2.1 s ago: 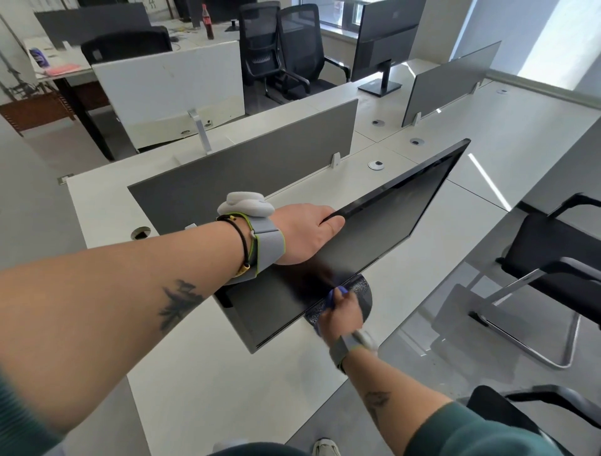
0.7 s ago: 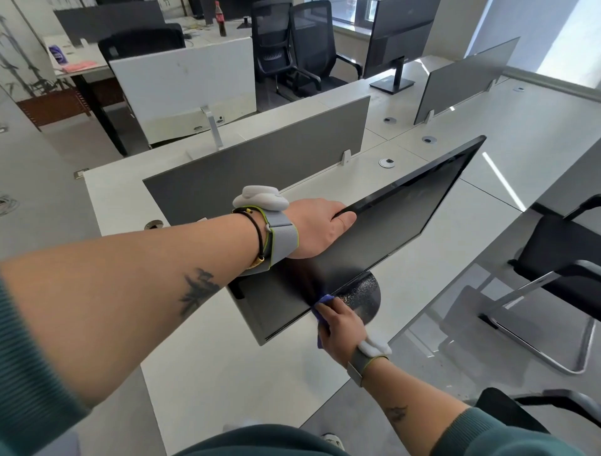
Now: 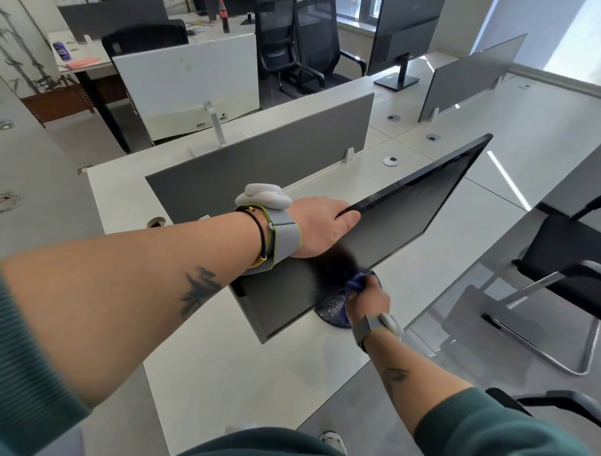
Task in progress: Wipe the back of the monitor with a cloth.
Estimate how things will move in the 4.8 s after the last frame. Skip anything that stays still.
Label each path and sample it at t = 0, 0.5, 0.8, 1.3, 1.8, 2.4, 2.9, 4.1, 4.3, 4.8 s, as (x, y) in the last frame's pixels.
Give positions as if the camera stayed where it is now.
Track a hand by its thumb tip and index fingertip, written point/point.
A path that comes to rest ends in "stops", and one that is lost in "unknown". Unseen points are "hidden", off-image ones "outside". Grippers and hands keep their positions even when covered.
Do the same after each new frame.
purple cloth: (356, 284) (363, 282) (328, 307) (327, 300) (332, 260) (357, 244) (367, 196) (291, 232) (350, 206) (367, 205)
left hand: (356, 209)/(341, 219) (355, 211)/(338, 228) (357, 208)/(342, 222) (354, 204)/(345, 215) (354, 187)/(333, 229) (355, 180)/(339, 224) (353, 178)/(331, 217) (276, 156)/(294, 201) (278, 174)/(293, 212) (308, 218)/(318, 217)
right hand: (359, 289)/(354, 283) (370, 276)/(367, 276) (337, 294)/(333, 301) (343, 289)/(337, 283) (337, 253)/(347, 236) (364, 248)/(373, 220) (370, 223)/(365, 205) (294, 252)/(290, 237) (353, 224)/(352, 212) (376, 211)/(373, 195)

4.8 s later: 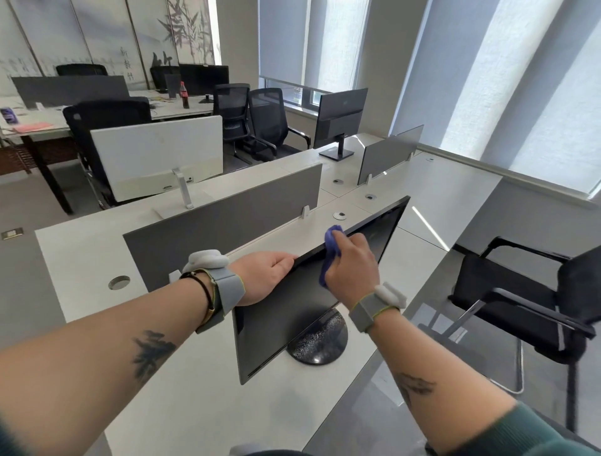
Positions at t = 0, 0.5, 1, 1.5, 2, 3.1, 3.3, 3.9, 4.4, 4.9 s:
purple cloth: (331, 247) (348, 235) (350, 234) (347, 232) (328, 247) (338, 241) (361, 228) (382, 209) (373, 210) (410, 225)
left hand: (289, 259)/(294, 258) (304, 254)/(315, 238) (306, 255)/(308, 245) (304, 256)/(306, 248) (304, 257)/(305, 255) (320, 242)/(317, 247) (328, 241)/(320, 250) (352, 214)/(345, 229) stops
right hand: (338, 251)/(334, 239) (351, 246)/(351, 236) (351, 240)/(350, 229) (349, 245)/(349, 230) (330, 254)/(330, 237) (340, 255)/(340, 230) (364, 231)/(363, 220) (389, 221)/(385, 207) (380, 226)/(373, 214) (418, 209)/(418, 213)

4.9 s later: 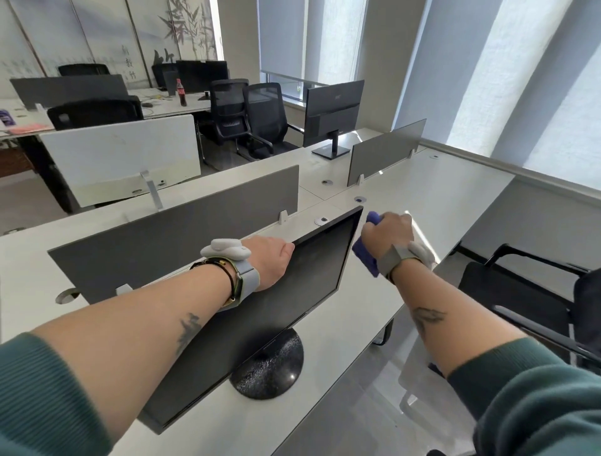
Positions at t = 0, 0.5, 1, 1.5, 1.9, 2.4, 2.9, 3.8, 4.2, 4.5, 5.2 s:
purple cloth: (366, 244) (339, 241) (336, 246) (329, 250) (294, 277) (313, 258) (286, 272) (125, 367) (124, 427) (149, 385) (242, 315)
left hand: (285, 235)/(275, 255) (287, 237)/(275, 256) (287, 237)/(274, 256) (284, 238)/(274, 256) (279, 242)/(275, 255) (265, 242)/(271, 249) (263, 244)/(272, 246) (156, 305)/(152, 326) (145, 314)/(159, 305) (152, 310)/(169, 302) (231, 263)/(222, 286)
right hand: (374, 226)/(377, 230) (345, 240)/(345, 249) (347, 229)/(345, 231) (342, 231)/(343, 235) (302, 261)/(307, 264) (324, 243)/(321, 241) (301, 257)/(302, 257) (139, 354)/(144, 364) (152, 393)/(148, 408) (174, 357)/(169, 359) (261, 297)/(260, 303)

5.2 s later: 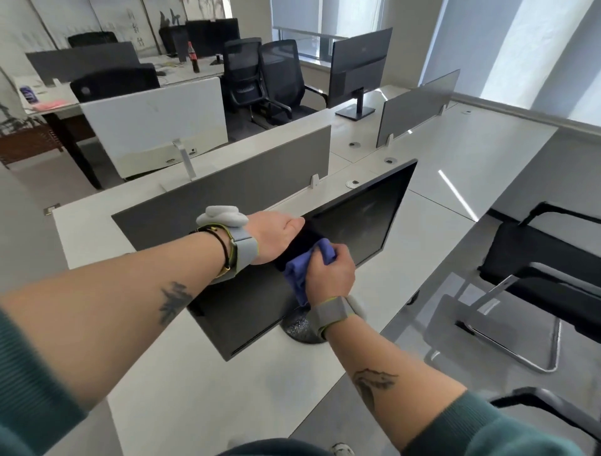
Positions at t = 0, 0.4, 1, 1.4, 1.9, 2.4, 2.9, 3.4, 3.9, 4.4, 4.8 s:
purple cloth: (305, 266) (302, 263) (309, 276) (307, 292) (324, 278) (285, 291) (280, 315) (304, 294) (324, 264) (325, 263) (332, 255)
left hand: (299, 215)/(289, 239) (302, 215)/(290, 237) (305, 226)/(283, 252) (311, 235)/(285, 260) (314, 237)/(305, 245) (307, 237)/(306, 259) (305, 238)/(299, 246) (303, 235)/(296, 240) (296, 239)/(291, 243) (296, 237)/(281, 259) (299, 234)/(284, 261)
right hand: (322, 250)/(321, 255) (305, 263)/(308, 253) (320, 269)/(318, 264) (316, 282)/(326, 275) (336, 266)/(341, 261) (296, 273)/(306, 273) (291, 298)/(297, 293) (317, 277)/(322, 276) (337, 249)/(340, 251) (336, 249)/(332, 247) (345, 239)/(344, 243)

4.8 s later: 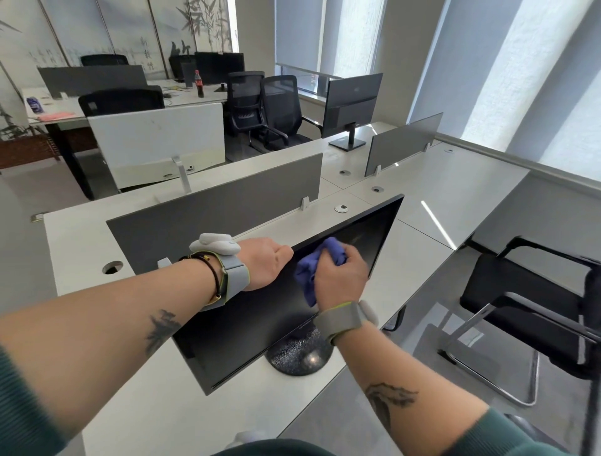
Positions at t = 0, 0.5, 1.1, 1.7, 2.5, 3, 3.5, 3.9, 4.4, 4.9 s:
purple cloth: (315, 265) (317, 266) (389, 223) (383, 207) (347, 254) (342, 269) (351, 261) (353, 270) (361, 260) (352, 266)
left hand: (285, 243)/(270, 267) (312, 237)/(309, 250) (356, 210)/(348, 226) (352, 213)/(347, 229) (348, 219)/(335, 230) (344, 216)/(332, 232) stops
right hand: (327, 252)/(325, 254) (328, 253)/(328, 252) (399, 211)/(397, 214) (387, 211)/(379, 207) (351, 254)/(359, 253) (349, 261)/(355, 258) (359, 254)/(366, 251) (364, 261)/(369, 259) (371, 252)/(376, 249) (360, 259)/(365, 256)

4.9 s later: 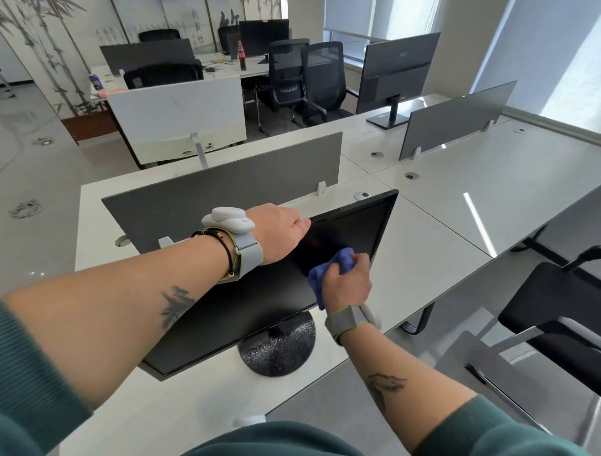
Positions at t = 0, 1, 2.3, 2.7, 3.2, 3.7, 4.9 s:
purple cloth: (327, 272) (356, 232) (319, 305) (324, 302) (307, 318) (291, 325) (261, 334)
left hand: (306, 216)/(286, 234) (306, 216)/(285, 235) (311, 223)/(286, 240) (308, 222)/(277, 238) (310, 225)/(277, 241) (310, 225)/(277, 242) (307, 222)/(273, 239)
right hand: (339, 265)/(344, 263) (372, 215)/(373, 228) (326, 306)/(323, 307) (331, 308)/(328, 304) (312, 319)/(307, 315) (295, 331)/(290, 331) (272, 353)/(264, 344)

